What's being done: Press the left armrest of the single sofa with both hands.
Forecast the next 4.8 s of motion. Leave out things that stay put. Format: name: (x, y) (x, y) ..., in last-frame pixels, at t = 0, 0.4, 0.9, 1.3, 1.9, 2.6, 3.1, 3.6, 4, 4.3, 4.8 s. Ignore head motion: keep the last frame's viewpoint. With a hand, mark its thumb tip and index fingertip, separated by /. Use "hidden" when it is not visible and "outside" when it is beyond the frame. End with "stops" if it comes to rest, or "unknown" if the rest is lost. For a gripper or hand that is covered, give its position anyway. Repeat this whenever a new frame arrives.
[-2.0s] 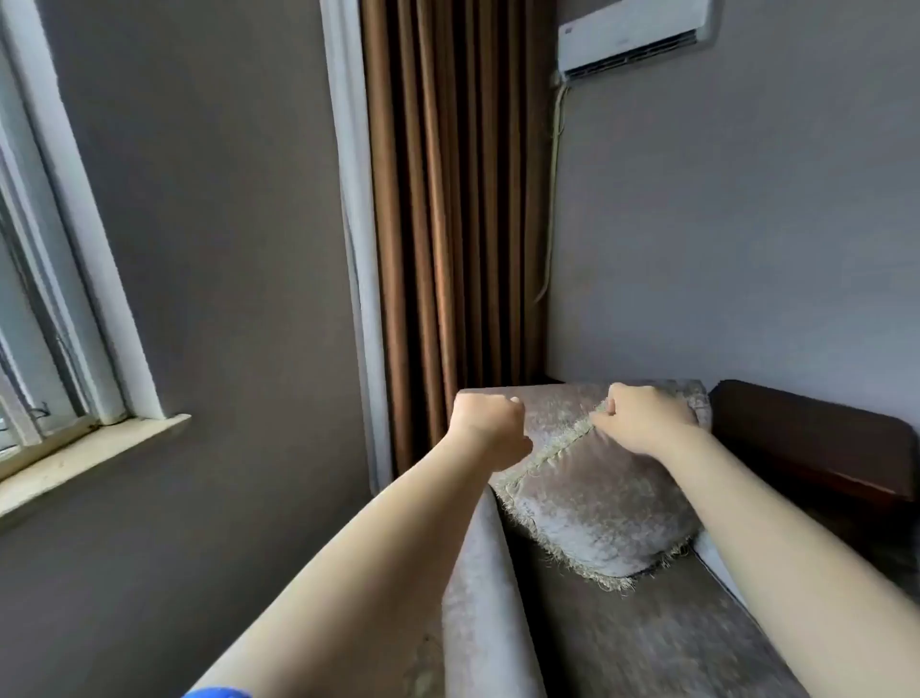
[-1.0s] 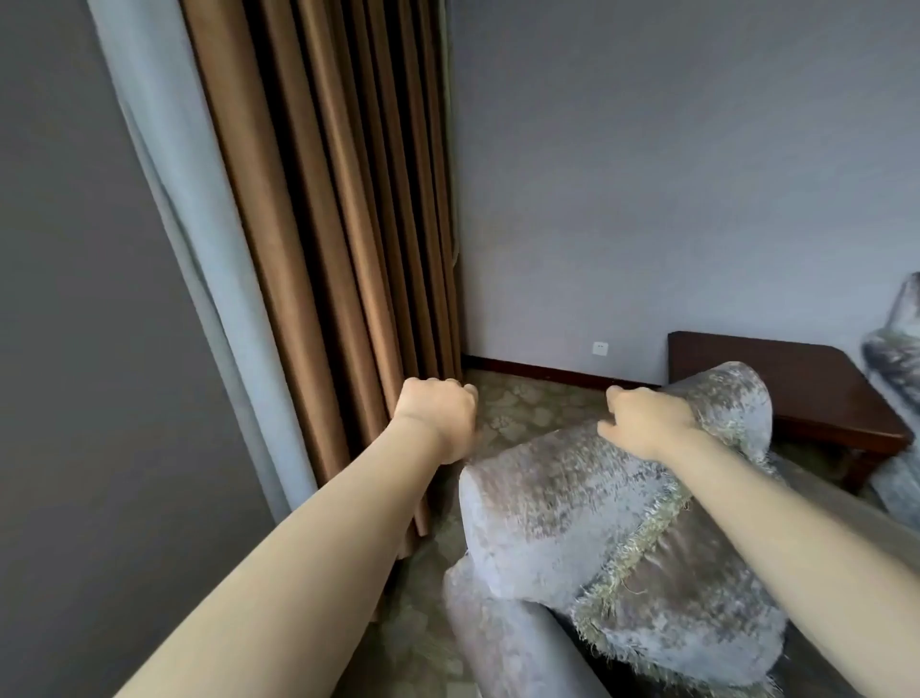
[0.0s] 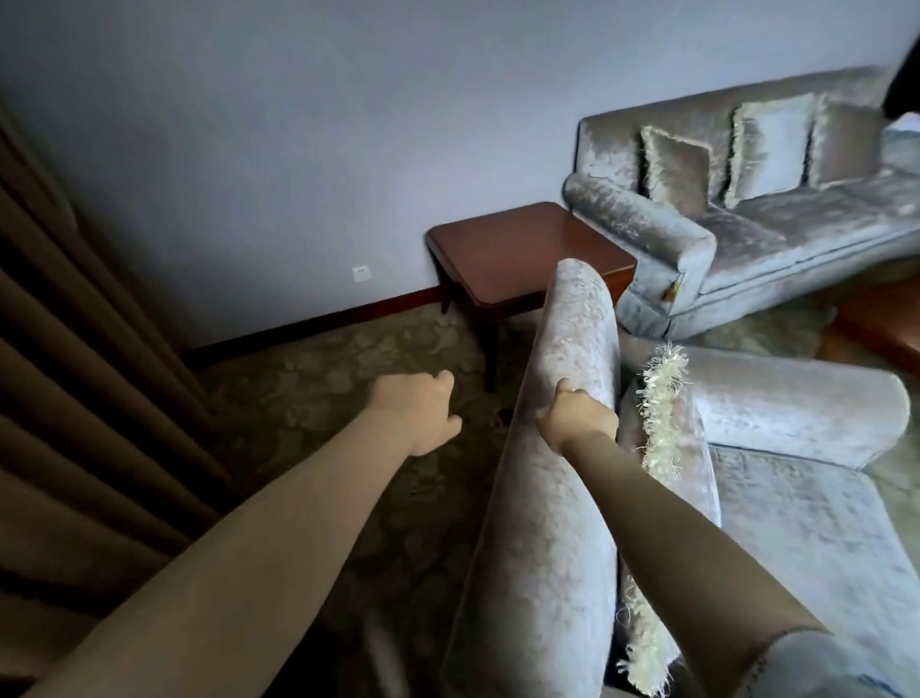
left hand: (461, 404)/(443, 378) (484, 383)/(484, 359) (490, 353)/(493, 340) (565, 322)/(569, 298) (598, 323)/(564, 286) (612, 355)/(567, 316) (597, 373)/(567, 333) (631, 372)/(580, 338) (640, 414)/(586, 376) (647, 453)/(592, 403) (679, 439)/(607, 403)
right hand: (542, 404)/(566, 390) (501, 398)/(570, 389) (507, 402)/(573, 399) (521, 369)/(590, 383) (528, 351)/(588, 371) (549, 414)/(622, 408) (545, 406)/(613, 407) (580, 437)/(656, 431) (596, 486)/(673, 467) (584, 501)/(671, 463) (641, 513)/(706, 481)

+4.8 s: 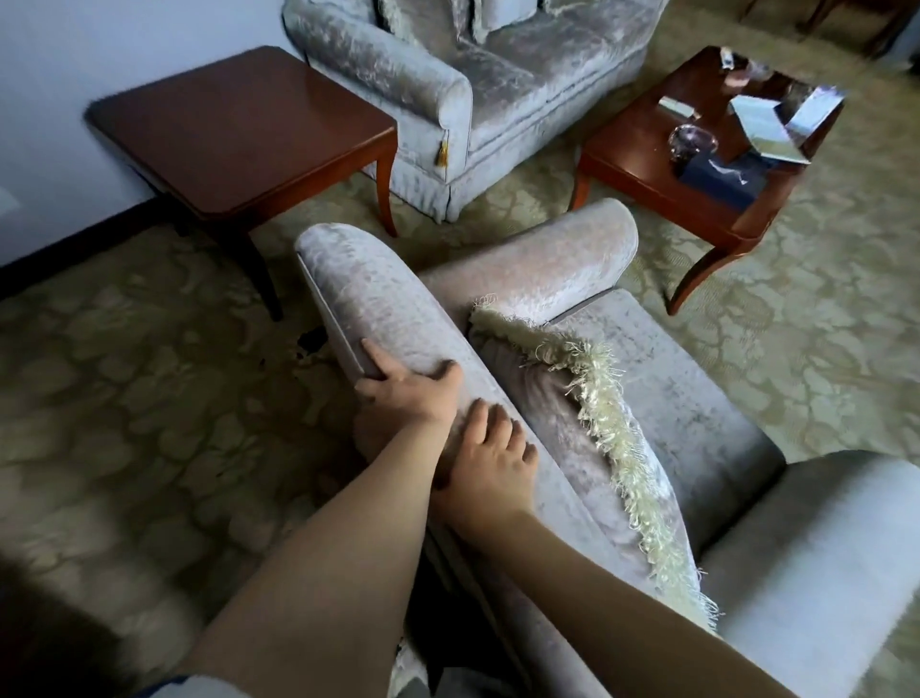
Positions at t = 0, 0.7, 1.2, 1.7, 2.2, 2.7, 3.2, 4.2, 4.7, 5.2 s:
left hand: (450, 359)/(360, 340) (510, 418)/(413, 408) (505, 411)/(414, 399) (553, 429)/(461, 423) (566, 444)/(473, 437) (579, 451)/(548, 403) (578, 454)/(556, 414) (627, 456)/(599, 429) (638, 478)/(613, 424) (625, 449)/(593, 419)
right hand: (424, 467)/(484, 398) (500, 500)/(538, 435) (506, 491)/(537, 432) (570, 510)/(585, 451) (576, 532)/(599, 463) (568, 517)/(598, 467) (566, 516)/(599, 470) (629, 566)/(649, 479) (643, 548)/(653, 487) (638, 499)/(641, 464)

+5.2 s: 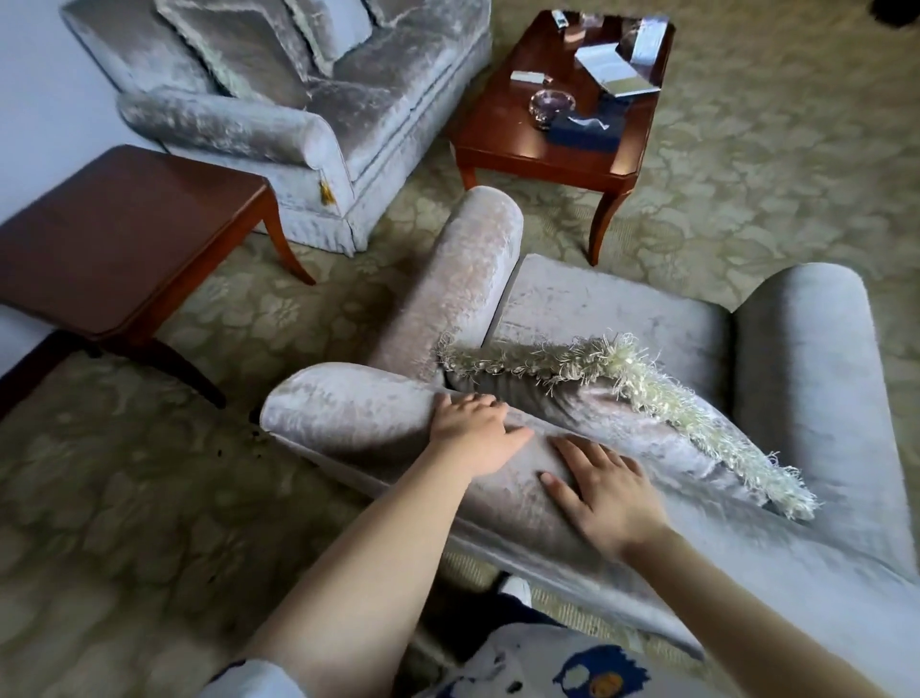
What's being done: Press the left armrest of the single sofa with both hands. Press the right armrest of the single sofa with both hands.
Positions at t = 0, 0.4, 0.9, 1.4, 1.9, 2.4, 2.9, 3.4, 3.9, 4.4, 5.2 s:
left hand: (531, 424)/(503, 405) (501, 398)/(479, 396) (465, 405)/(471, 394) (472, 389)/(461, 389) (565, 454)/(528, 431) (549, 456)/(501, 417) (710, 513)/(626, 556) (776, 546)/(702, 643) outside (879, 582)/outside (856, 588)/outside
right hand: (543, 471)/(550, 433) (507, 415)/(517, 425) (492, 396)/(505, 406) (482, 397)/(502, 387) (622, 505)/(640, 470) (624, 519)/(641, 482) outside/(778, 557) (844, 618)/(800, 548) outside outside outside

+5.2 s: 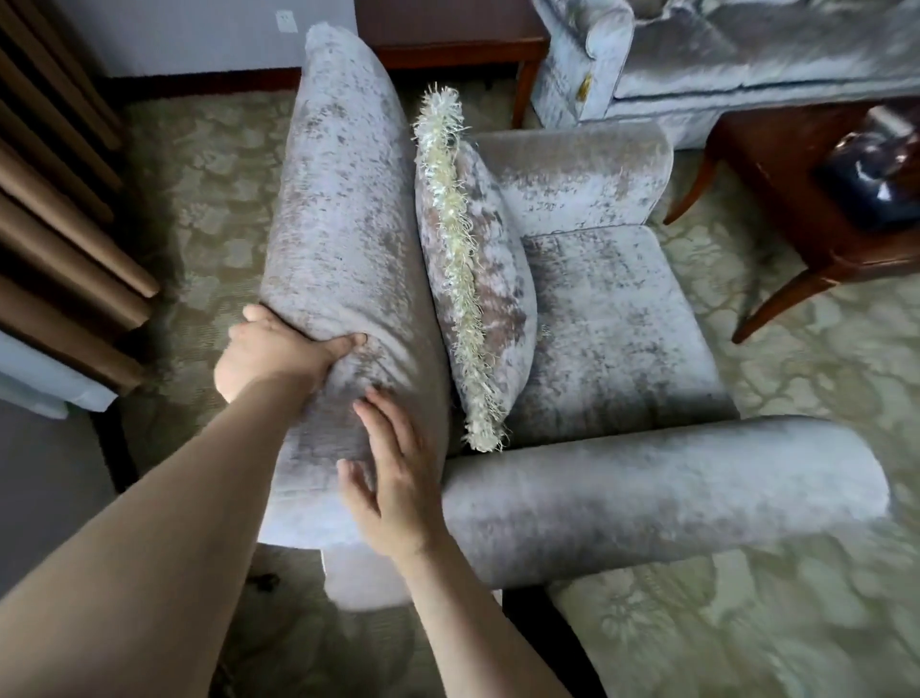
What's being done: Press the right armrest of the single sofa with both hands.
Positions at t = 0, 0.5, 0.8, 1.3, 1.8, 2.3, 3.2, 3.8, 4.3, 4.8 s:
grey velvet single sofa (armchair): (525, 324) (525, 324) (525, 324) (525, 324) (521, 353) (559, 317) (577, 312) (528, 174) stops
right hand: (346, 451)/(360, 400) (650, 458)/(665, 441) (658, 463)/(663, 452) (654, 460)/(661, 448) (663, 440)/(669, 430) (723, 371)/(719, 360) (726, 366)/(725, 359) (511, 241)/(515, 255) (372, 171)/(444, 169) (319, 145)/(400, 146)

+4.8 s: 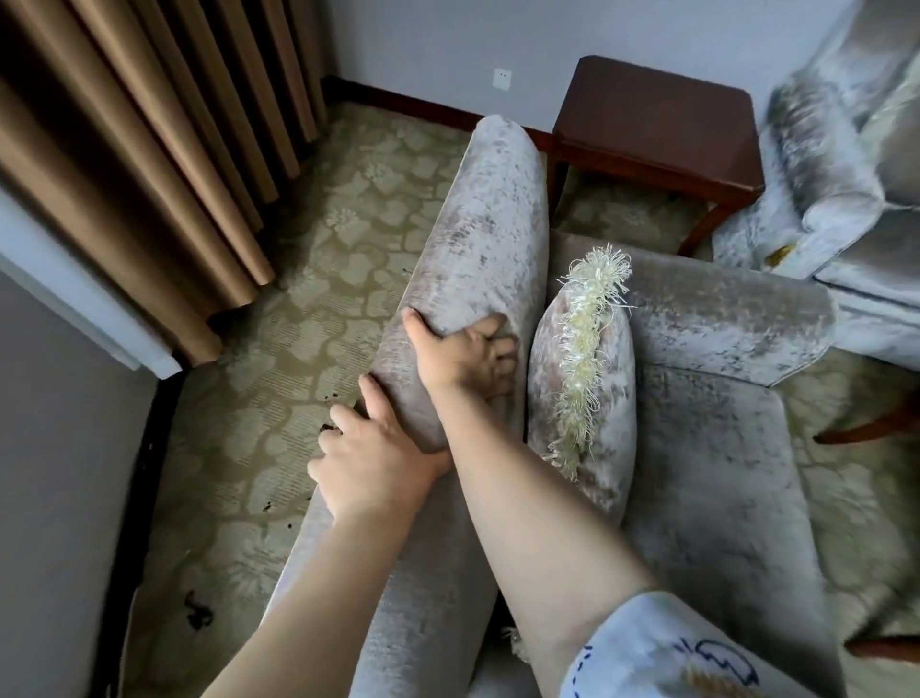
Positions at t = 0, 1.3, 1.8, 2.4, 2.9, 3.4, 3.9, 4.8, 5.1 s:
left hand: (461, 443)/(356, 375) (453, 433)/(350, 387) (452, 430)/(349, 393) (497, 428)/(396, 410) (493, 440)/(400, 431) (494, 432)/(395, 426) (513, 421)/(411, 404) (510, 435)/(412, 413) (500, 449)/(413, 410)

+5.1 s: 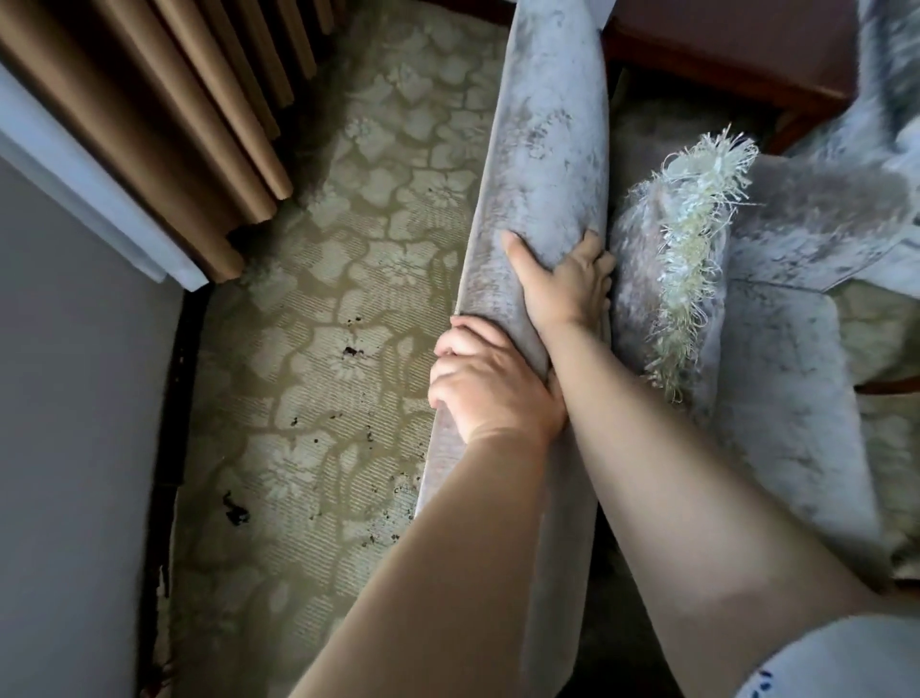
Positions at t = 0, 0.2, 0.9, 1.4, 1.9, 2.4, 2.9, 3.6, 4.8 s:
left hand: (538, 363)/(445, 316) (545, 359)/(445, 319) (505, 278)/(417, 230) (481, 276)/(412, 236) (492, 282)/(416, 238) (499, 292)/(412, 248) (514, 269)/(416, 221) (483, 256)/(405, 205) (471, 242)/(397, 194)
right hand: (504, 234)/(585, 231) (504, 233)/(587, 230) (474, 165)/(561, 184) (474, 171)/(556, 188) (477, 171)/(555, 186) (473, 175)/(558, 186) (476, 162)/(562, 179) (470, 148)/(547, 172) (464, 138)/(541, 162)

